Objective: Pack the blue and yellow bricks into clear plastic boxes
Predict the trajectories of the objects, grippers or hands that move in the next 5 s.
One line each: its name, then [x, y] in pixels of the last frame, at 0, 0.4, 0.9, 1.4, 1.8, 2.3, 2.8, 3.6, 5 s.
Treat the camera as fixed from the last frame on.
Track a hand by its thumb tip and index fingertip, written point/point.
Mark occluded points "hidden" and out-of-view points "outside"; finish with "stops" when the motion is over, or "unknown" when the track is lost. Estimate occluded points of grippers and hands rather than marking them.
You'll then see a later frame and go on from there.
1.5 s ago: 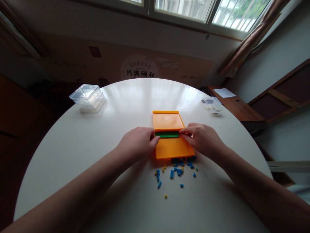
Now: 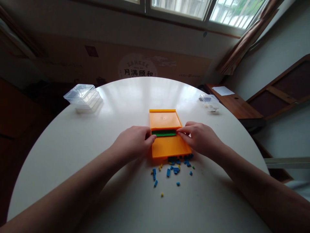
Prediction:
small green brick: [193, 168] [193, 168] [193, 168] [193, 168] [193, 168] [193, 168] [194, 167] [185, 139] [177, 135]
left hand: [156, 137]/[149, 143] [156, 137]/[149, 143] [157, 137]/[149, 144] [157, 137]/[149, 144] [156, 137]/[148, 144] [157, 137]/[149, 143] [156, 137]/[151, 142] [154, 130]/[145, 136] [155, 136]/[146, 143]
right hand: [181, 133]/[178, 134] [181, 133]/[178, 134] [180, 133]/[177, 133] [180, 133]/[177, 133] [181, 133]/[178, 134] [191, 132]/[186, 131] [202, 166]/[201, 171] [189, 141]/[186, 142] [184, 137]/[180, 139]

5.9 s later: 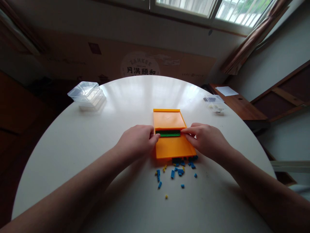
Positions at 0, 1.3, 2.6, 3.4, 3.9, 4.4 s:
orange plastic case with hinged lid: [172, 135] [172, 135] [170, 132] [174, 142] [173, 141] [173, 133]
left hand: [159, 136]/[151, 143] [160, 136]/[151, 143] [156, 126]/[153, 116] [156, 136]/[161, 137] [165, 155]/[169, 140] [162, 140]/[164, 130]
right hand: [186, 134]/[182, 134] [187, 133]/[182, 133] [187, 120]/[186, 109] [191, 133]/[185, 131] [190, 155]/[182, 144] [187, 149]/[179, 137]

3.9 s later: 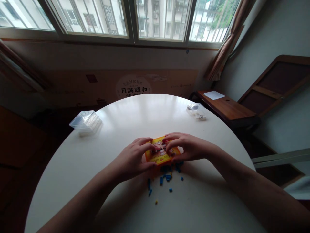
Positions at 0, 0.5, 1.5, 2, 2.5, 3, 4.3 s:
orange plastic case with hinged lid: [162, 151] [162, 144] [179, 121] [184, 114] stops
clear plastic box with dark pieces: [194, 107] [194, 107] [194, 107] [194, 107] [196, 107] [197, 106] [180, 104]
left hand: [155, 165]/[157, 151] [152, 152]/[154, 143] [144, 141]/[143, 132] [144, 141]/[143, 133] [144, 142]/[144, 133] [144, 143]/[145, 135] [144, 145]/[145, 136]
right hand: [175, 162]/[168, 153] [173, 157]/[166, 147] [179, 128]/[175, 122] [184, 121]/[185, 116] [192, 112]/[192, 107] [194, 104]/[197, 103] [178, 103]/[181, 100]

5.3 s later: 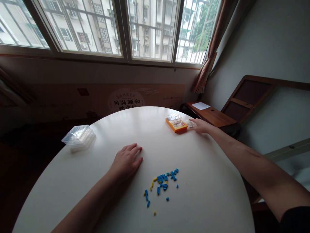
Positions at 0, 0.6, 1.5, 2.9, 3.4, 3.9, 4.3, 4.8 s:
orange plastic case with hinged lid: [176, 126] [176, 126] [181, 121] [184, 120] stops
clear plastic box with white pieces: [192, 125] [196, 131] hidden [197, 134] stops
left hand: [140, 157]/[141, 149] [140, 157]/[141, 149] [140, 158]/[141, 149] [140, 159]/[142, 150] [140, 160]/[142, 151] [141, 153]/[142, 149] [113, 133]/[111, 126] [88, 136]/[72, 135]
right hand: [191, 125]/[191, 121] [190, 128]/[189, 122] [181, 124]/[185, 120] [182, 123]/[184, 117] [169, 141]/[164, 139] [169, 148]/[165, 147] [174, 138]/[171, 137] [174, 138]/[170, 137]

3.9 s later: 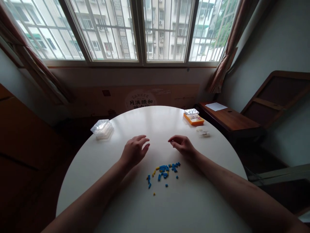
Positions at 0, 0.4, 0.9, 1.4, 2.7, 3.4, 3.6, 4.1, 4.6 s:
empty clear hinged plastic box: [100, 126] [100, 126] [102, 125] [102, 126] [162, 145] [161, 142] [160, 142] [160, 140] [158, 144]
left hand: [147, 144]/[149, 141] [126, 126]/[124, 120] [108, 127]/[97, 126] [106, 131]/[98, 127] [156, 154]/[157, 145] [155, 149]/[158, 141] [154, 148]/[160, 142] [161, 152]/[160, 145] [153, 155]/[157, 146]
right hand: [171, 142]/[169, 142] [178, 134]/[175, 133] [177, 134]/[175, 134] [176, 134]/[174, 134] [168, 153]/[165, 135] [168, 147]/[166, 131] [170, 142]/[167, 133] [168, 144]/[170, 128] [167, 149]/[165, 135]

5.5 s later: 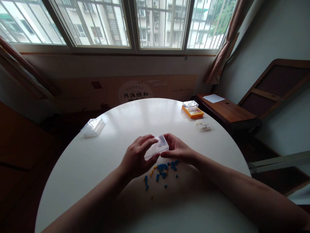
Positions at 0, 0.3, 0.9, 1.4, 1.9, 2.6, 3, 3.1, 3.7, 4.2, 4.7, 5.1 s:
empty clear hinged plastic box: [156, 147] [156, 146] [156, 145] [156, 145] [151, 145] [154, 140] [156, 141] [156, 142] [158, 145] stops
left hand: [158, 154]/[158, 143] [157, 152]/[157, 142] [155, 152]/[158, 140] [151, 148]/[156, 140] [134, 129]/[138, 131] [143, 137]/[139, 125] [151, 147]/[150, 134] [151, 149]/[151, 135] [150, 149]/[152, 138] [153, 150]/[153, 140] [150, 150]/[151, 148] [149, 150]/[143, 156]
right hand: [162, 156]/[159, 141] [162, 154]/[158, 139] [161, 151]/[159, 139] [159, 153]/[157, 140] [161, 160]/[158, 138] [161, 157]/[160, 133] [163, 155]/[161, 133] [163, 155]/[161, 133] [164, 157]/[162, 139] [164, 152]/[162, 139] [166, 151]/[163, 139] [175, 153]/[173, 150]

